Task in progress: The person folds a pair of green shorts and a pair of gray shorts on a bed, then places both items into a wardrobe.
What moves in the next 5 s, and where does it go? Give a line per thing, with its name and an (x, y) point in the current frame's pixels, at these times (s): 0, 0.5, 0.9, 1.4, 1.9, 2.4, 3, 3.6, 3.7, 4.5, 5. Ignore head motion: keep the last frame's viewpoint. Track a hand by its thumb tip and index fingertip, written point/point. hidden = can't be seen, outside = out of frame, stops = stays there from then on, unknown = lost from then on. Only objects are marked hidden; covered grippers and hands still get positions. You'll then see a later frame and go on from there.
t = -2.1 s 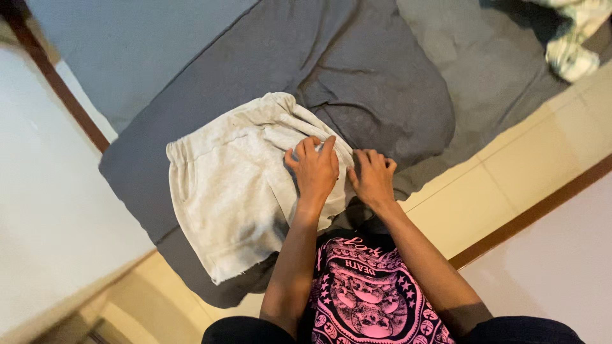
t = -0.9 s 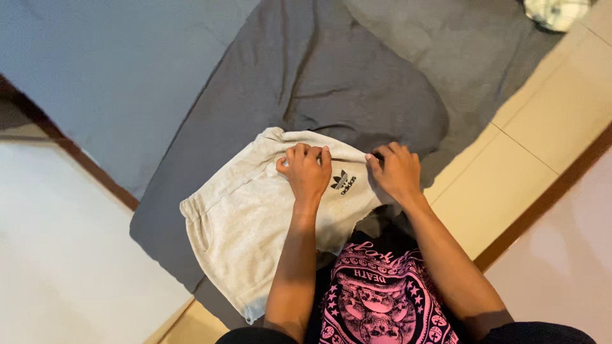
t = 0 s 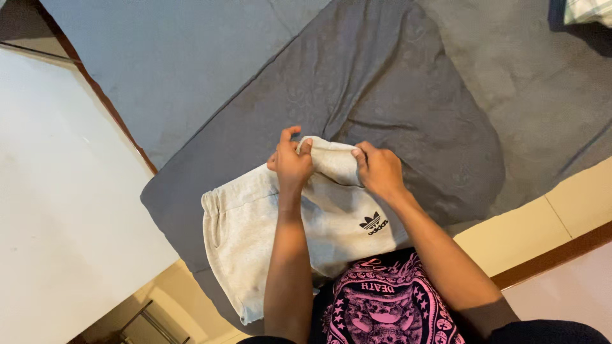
light gray Adidas shorts: (296, 225) (296, 216) (295, 217) (292, 213) (297, 215) (297, 213) (295, 222) (294, 225) (294, 227) (278, 227) (269, 231)
left hand: (310, 143)/(300, 134) (318, 143)/(311, 125) (318, 137)/(308, 120) (318, 132)/(313, 124) (320, 129)/(309, 128) (320, 126)/(310, 123) (340, 159)/(323, 138) (279, 234)/(259, 223) (271, 242)/(251, 233) (214, 232)/(210, 232) (213, 230)/(211, 233)
right hand: (355, 151)/(357, 151) (354, 144)/(358, 143) (340, 144)/(353, 137) (340, 133)/(348, 134) (345, 141)/(359, 141) (351, 139)/(353, 127) (344, 158)/(341, 137) (282, 226)/(271, 210) (275, 236)/(264, 219) (220, 190)/(224, 180) (206, 189)/(213, 184)

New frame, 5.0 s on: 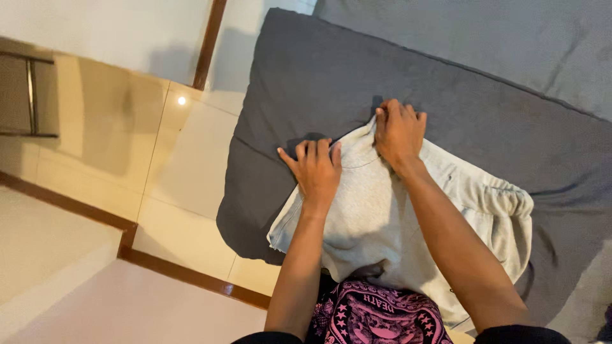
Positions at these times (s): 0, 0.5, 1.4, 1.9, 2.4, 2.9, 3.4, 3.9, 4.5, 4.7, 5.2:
light gray Adidas shorts: (397, 212) (405, 227) (456, 254) (471, 262) (467, 255) (473, 256) (473, 259) (473, 263) (478, 273) (476, 267) (470, 262)
left hand: (336, 146)/(327, 144) (313, 208)/(308, 206) (467, 311)/(468, 304) (501, 334)/(505, 326) (491, 331)/(490, 321) (396, 298)/(382, 292) (397, 300)/(382, 292) (366, 291)/(362, 282) (384, 301)/(378, 298) (393, 301)/(377, 288) (374, 289)/(361, 286)
right hand: (378, 107)/(382, 109) (372, 151)/(374, 138) (509, 214)/(506, 196) (532, 239)/(532, 230) (486, 261)/(493, 244) (413, 312)/(408, 291) (416, 299)/(411, 289) (422, 296)/(415, 284) (416, 303)/(412, 293) (422, 298)/(415, 283) (421, 315)/(417, 302)

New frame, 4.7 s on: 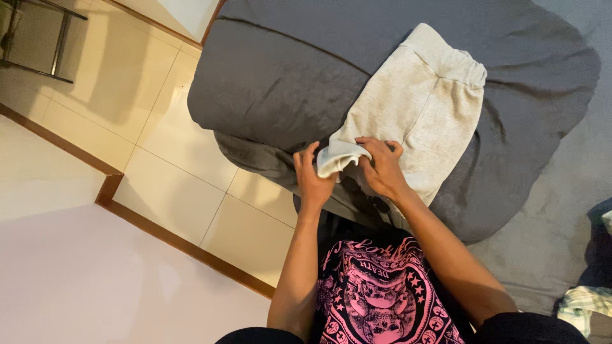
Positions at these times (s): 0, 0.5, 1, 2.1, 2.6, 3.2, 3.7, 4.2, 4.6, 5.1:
left hand: (336, 168)/(320, 146) (320, 161)/(306, 153) (299, 155)/(298, 153) (315, 156)/(307, 153) (316, 150)/(310, 139) (368, 111)/(361, 98) (371, 89)/(362, 84) (399, 64)/(386, 56) (406, 53)/(393, 52) (450, 76)/(454, 53)
right hand: (363, 160)/(358, 145) (362, 180)/(360, 170) (358, 178)/(363, 178) (358, 171)/(356, 165) (356, 168)/(354, 156) (373, 126)/(373, 111) (390, 105)/(401, 82) (395, 99)/(407, 76) (397, 98)/(406, 76) (461, 84)/(473, 88)

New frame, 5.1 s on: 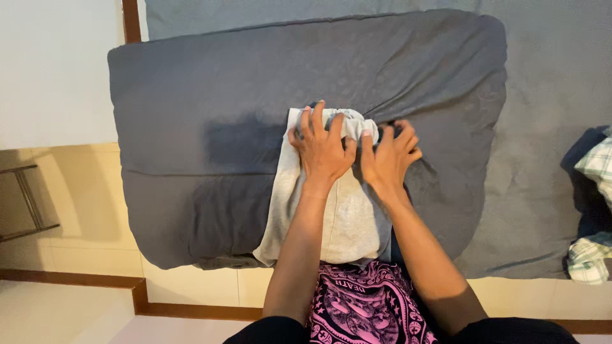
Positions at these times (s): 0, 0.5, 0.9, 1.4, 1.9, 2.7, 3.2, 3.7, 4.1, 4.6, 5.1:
left hand: (349, 140)/(341, 117) (351, 138)/(349, 126) (348, 129)/(345, 115) (348, 166)/(334, 144) (372, 227)/(365, 203) (376, 265)/(372, 264) (369, 266)/(364, 260) (379, 273)/(373, 268) (380, 278)/(378, 277) (384, 284)/(384, 286) (388, 279)/(380, 274)
right hand: (365, 135)/(382, 128) (373, 131)/(373, 126) (367, 129)/(372, 119) (356, 162)/(368, 141) (376, 207)/(391, 189) (386, 251)/(389, 248) (385, 256)/(386, 249) (383, 251)/(387, 247) stops

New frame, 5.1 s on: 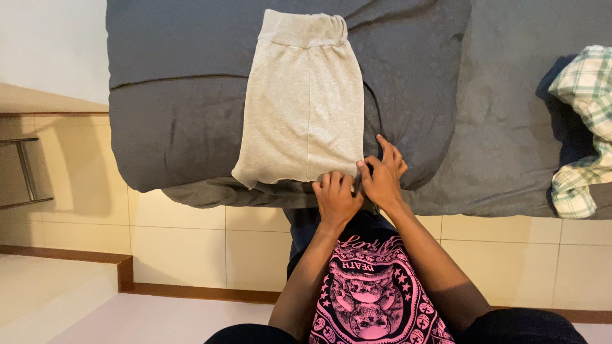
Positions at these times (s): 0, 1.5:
left hand: (360, 188)/(351, 181) (315, 170)/(313, 167)
right hand: (359, 165)/(363, 166) (329, 160)/(336, 131)

